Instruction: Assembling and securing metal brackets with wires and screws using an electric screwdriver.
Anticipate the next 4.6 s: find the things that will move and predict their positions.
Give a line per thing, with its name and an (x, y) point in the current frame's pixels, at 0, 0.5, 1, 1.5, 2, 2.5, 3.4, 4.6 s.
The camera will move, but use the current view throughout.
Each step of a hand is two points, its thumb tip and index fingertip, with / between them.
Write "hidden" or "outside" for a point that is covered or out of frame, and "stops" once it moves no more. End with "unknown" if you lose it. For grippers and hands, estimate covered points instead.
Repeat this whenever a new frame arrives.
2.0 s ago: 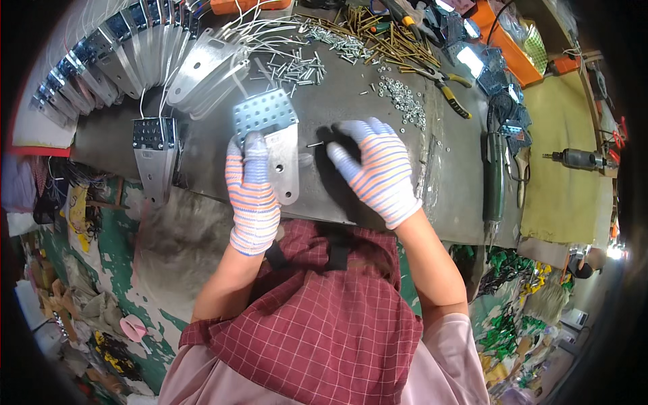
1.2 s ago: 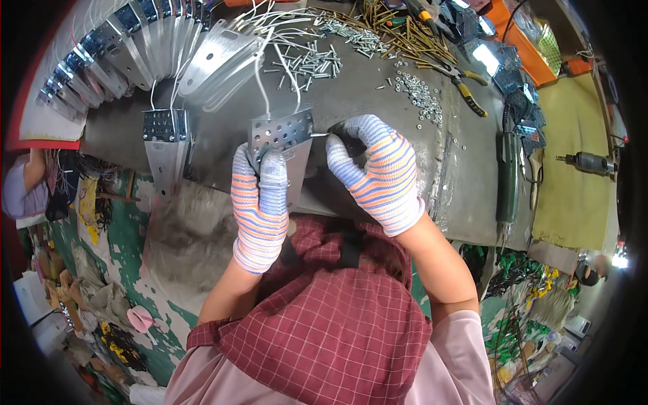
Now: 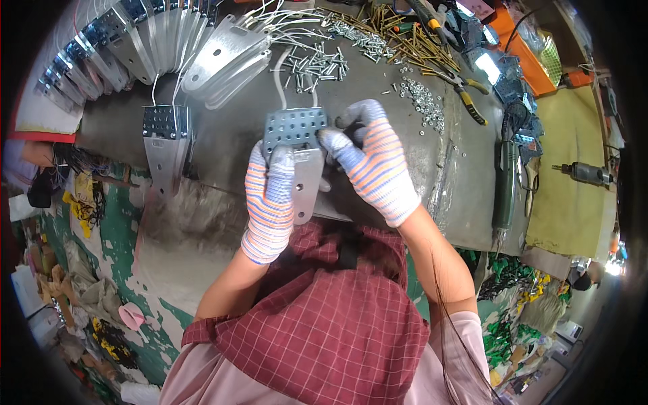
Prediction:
wired metal plate with perforated bracket: (302, 158) (283, 146) (357, 152) (390, 145) (467, 183) (475, 204) (429, 212) (427, 194)
left hand: (282, 148)/(302, 141) (253, 138)/(277, 127) (364, 165)/(369, 159) (395, 169)/(392, 150) (484, 200)/(476, 173) (460, 54)/(465, 46) (418, 171)/(419, 167) (432, 199)/(431, 185)
right hand: (326, 135)/(343, 129) (340, 79)/(343, 60) (383, 167)/(390, 144) (408, 165)/(424, 164) (466, 198)/(488, 171) (471, 211)/(501, 202) (448, 233)/(454, 190) (429, 229)/(454, 194)

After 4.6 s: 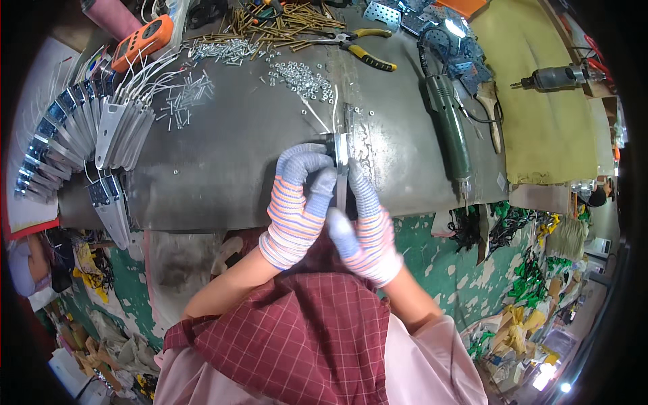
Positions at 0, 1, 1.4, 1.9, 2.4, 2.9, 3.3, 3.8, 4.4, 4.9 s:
wired metal plate with perforated bracket: (342, 172) (333, 188) (332, 190) (338, 189) (337, 190) stops
perforated blue metal bracket: (331, 149) (329, 161) stops
green electric screwdriver: (449, 129) (437, 192) (434, 189) (439, 191) (442, 190) (438, 190) stops
left hand: (334, 178)/(327, 164) (319, 185)/(323, 174) (320, 185)/(323, 174) (322, 177)/(324, 164) (302, 124)/(294, 112) (314, 177)/(324, 169) (315, 181)/(328, 169) (328, 185)/(328, 173) (313, 177)/(320, 168) (315, 180)/(324, 172)
right hand: (340, 213)/(356, 165) (475, 187)/(460, 183) (469, 185)/(457, 177) (471, 191)/(457, 177) (472, 187)/(458, 172) (468, 187)/(456, 173) (464, 188)/(456, 177) (468, 188)/(456, 174) (469, 185)/(454, 172) (464, 186)/(452, 174)

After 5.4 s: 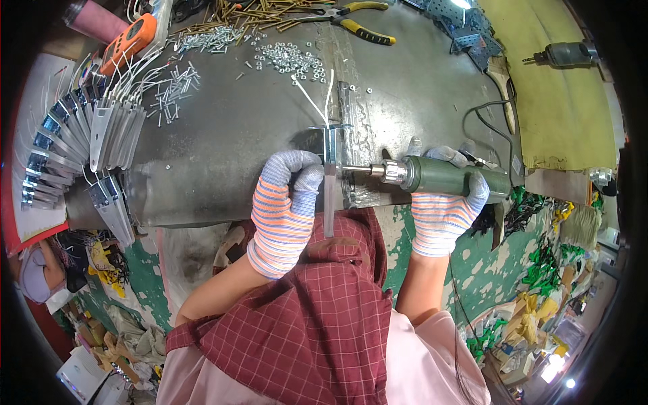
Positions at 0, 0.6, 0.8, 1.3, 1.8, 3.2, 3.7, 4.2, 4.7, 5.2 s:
wired metal plate with perforated bracket: (330, 175) (320, 179) (318, 174) (256, 179) (318, 163) (337, 160) (338, 160) (332, 163) (333, 156) (237, 154)
perforated blue metal bracket: (324, 144) (303, 153) (301, 148) (303, 164) (306, 181) (334, 189) (335, 189) (327, 188) (358, 165) (264, 120)
green electric screwdriver: (448, 177) (442, 174) (436, 166) (439, 165) (428, 178) (450, 178) (452, 180) (456, 183) (492, 121) (462, 86)
left hand: (315, 170)/(311, 164) (315, 194)/(297, 161) (312, 191)/(294, 158) (276, 215)/(254, 156) (289, 192)/(304, 183) (311, 170)/(325, 161) (320, 169)/(328, 162) (315, 172)/(315, 165) (307, 164)/(316, 146) (258, 180)/(214, 153)
right hand: (480, 177)/(469, 154) (476, 173)/(465, 154) (470, 165)/(458, 151) (471, 173)/(467, 154) (474, 178)/(464, 156) (483, 176)/(467, 157) (481, 180)/(473, 166) (490, 188)/(478, 161) (502, 117)/(487, 96) (460, 109)/(475, 82)

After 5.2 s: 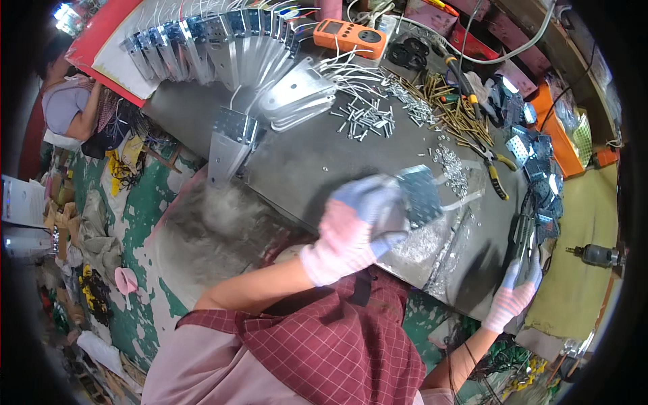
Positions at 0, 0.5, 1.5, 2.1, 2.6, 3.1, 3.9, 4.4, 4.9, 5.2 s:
wired metal plate with perforated bracket: (393, 206) (222, 145) stops
perforated blue metal bracket: (418, 195) (230, 124) hidden hidden hidden hidden hidden hidden hidden hidden
wired metal plate: (297, 86) (297, 86) (410, 187) (382, 207) (386, 223) (384, 246) (331, 190) (338, 196) (337, 197) (333, 187)
perforated blue metal bracket: hidden hidden hidden (528, 161) (432, 244) (405, 214) (337, 152) (342, 160) (342, 162) (337, 148)
silver screw: hidden hidden hidden hidden hidden hidden hidden (392, 140) (392, 140) (387, 156)
left hand: (397, 235)/(390, 197) (228, 160)/(203, 132) (403, 203)/(396, 159) (370, 190)/(380, 177) (385, 209)/(397, 201) (391, 231)/(403, 226) (318, 158)/(344, 167) (327, 172)/(340, 169) (325, 170)/(340, 172) (316, 159)/(338, 162)
right hand: (516, 263)/(534, 252) (444, 259)/(458, 245) (507, 168)/(514, 159) (517, 159)/(518, 149) (437, 242)/(449, 238) (418, 204)/(431, 201) (392, 135)/(406, 127) (383, 189)/(385, 183) (368, 172)/(379, 174) (398, 143)/(411, 135)

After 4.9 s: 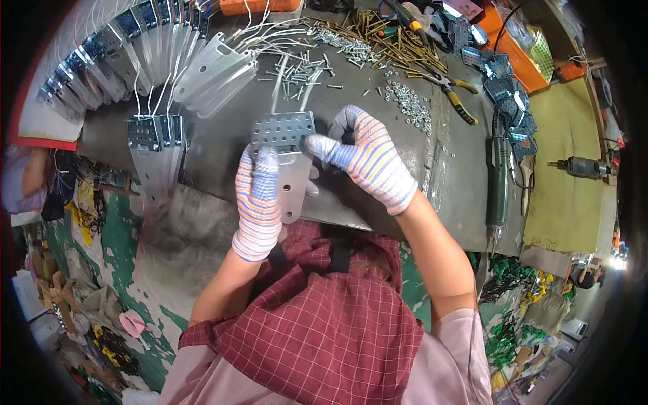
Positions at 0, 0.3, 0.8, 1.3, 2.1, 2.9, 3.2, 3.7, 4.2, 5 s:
wired metal plate: (291, 172) (283, 162) (319, 160) (358, 165) (451, 224) (453, 217) (441, 214) (411, 212) stops
perforated blue metal bracket: (283, 132) (274, 118) (325, 135) (369, 135) (461, 208) (464, 198) (447, 184) (424, 175) (416, 178) (423, 185)
perforated blue metal bracket: hidden hidden hidden hidden hidden (419, 158) (349, 184) (402, 178) (398, 181) (414, 181)
silver screw: (334, 87) (333, 107) (330, 154) hidden hidden hidden hidden hidden hidden hidden
left hand: (266, 147)/(285, 144) (254, 137)/(280, 133) (325, 165)/(325, 143) (386, 175)/(387, 154) (471, 56)/(473, 37) (433, 141)/(434, 133) (351, 180)/(354, 169) (401, 175)/(399, 168) (394, 172)/(389, 167) (419, 202)/(423, 191)
right hand: (316, 134)/(330, 132) (341, 93)/(354, 80) (337, 158)/(344, 140) (364, 215)/(388, 152) (449, 229)/(479, 212) (450, 227)/(480, 210) (447, 232)/(469, 201) (426, 236)/(437, 187) (418, 237)/(436, 190) (466, 212)/(484, 192)

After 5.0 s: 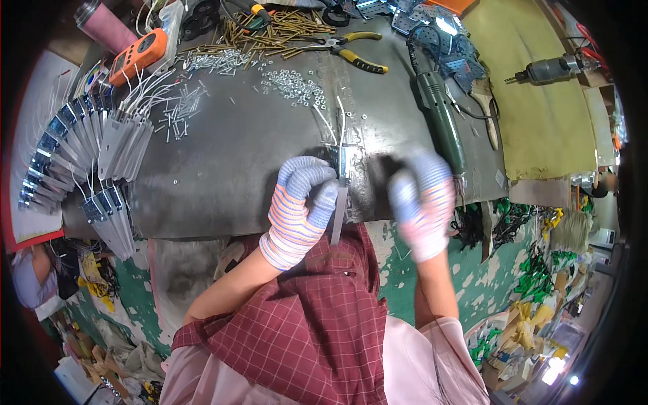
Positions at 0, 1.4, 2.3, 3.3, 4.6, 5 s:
green electric screwdriver: (440, 122) (436, 191) (441, 191) (440, 192) (435, 187) (447, 199)
wired metal plate: (341, 190) (336, 195) (337, 196) (338, 196) (329, 199) (341, 171)
perforated blue metal bracket: (346, 161) (344, 163) (344, 164) (344, 163) (330, 166) (344, 203)
perforated blue metal bracket: (334, 161) (333, 162) (331, 163) (333, 162) (316, 169) (336, 203)
left hand: (332, 184)/(329, 172) (329, 187)/(330, 174) (288, 113)/(285, 101) (327, 185)/(328, 181) (322, 206)/(308, 177) (309, 228)/(328, 213)
right hand: (397, 176)/(413, 146) (464, 187)/(457, 178) (470, 190)/(453, 156) (466, 187)/(457, 177) (462, 185)/(450, 168) (481, 201)/(469, 183)

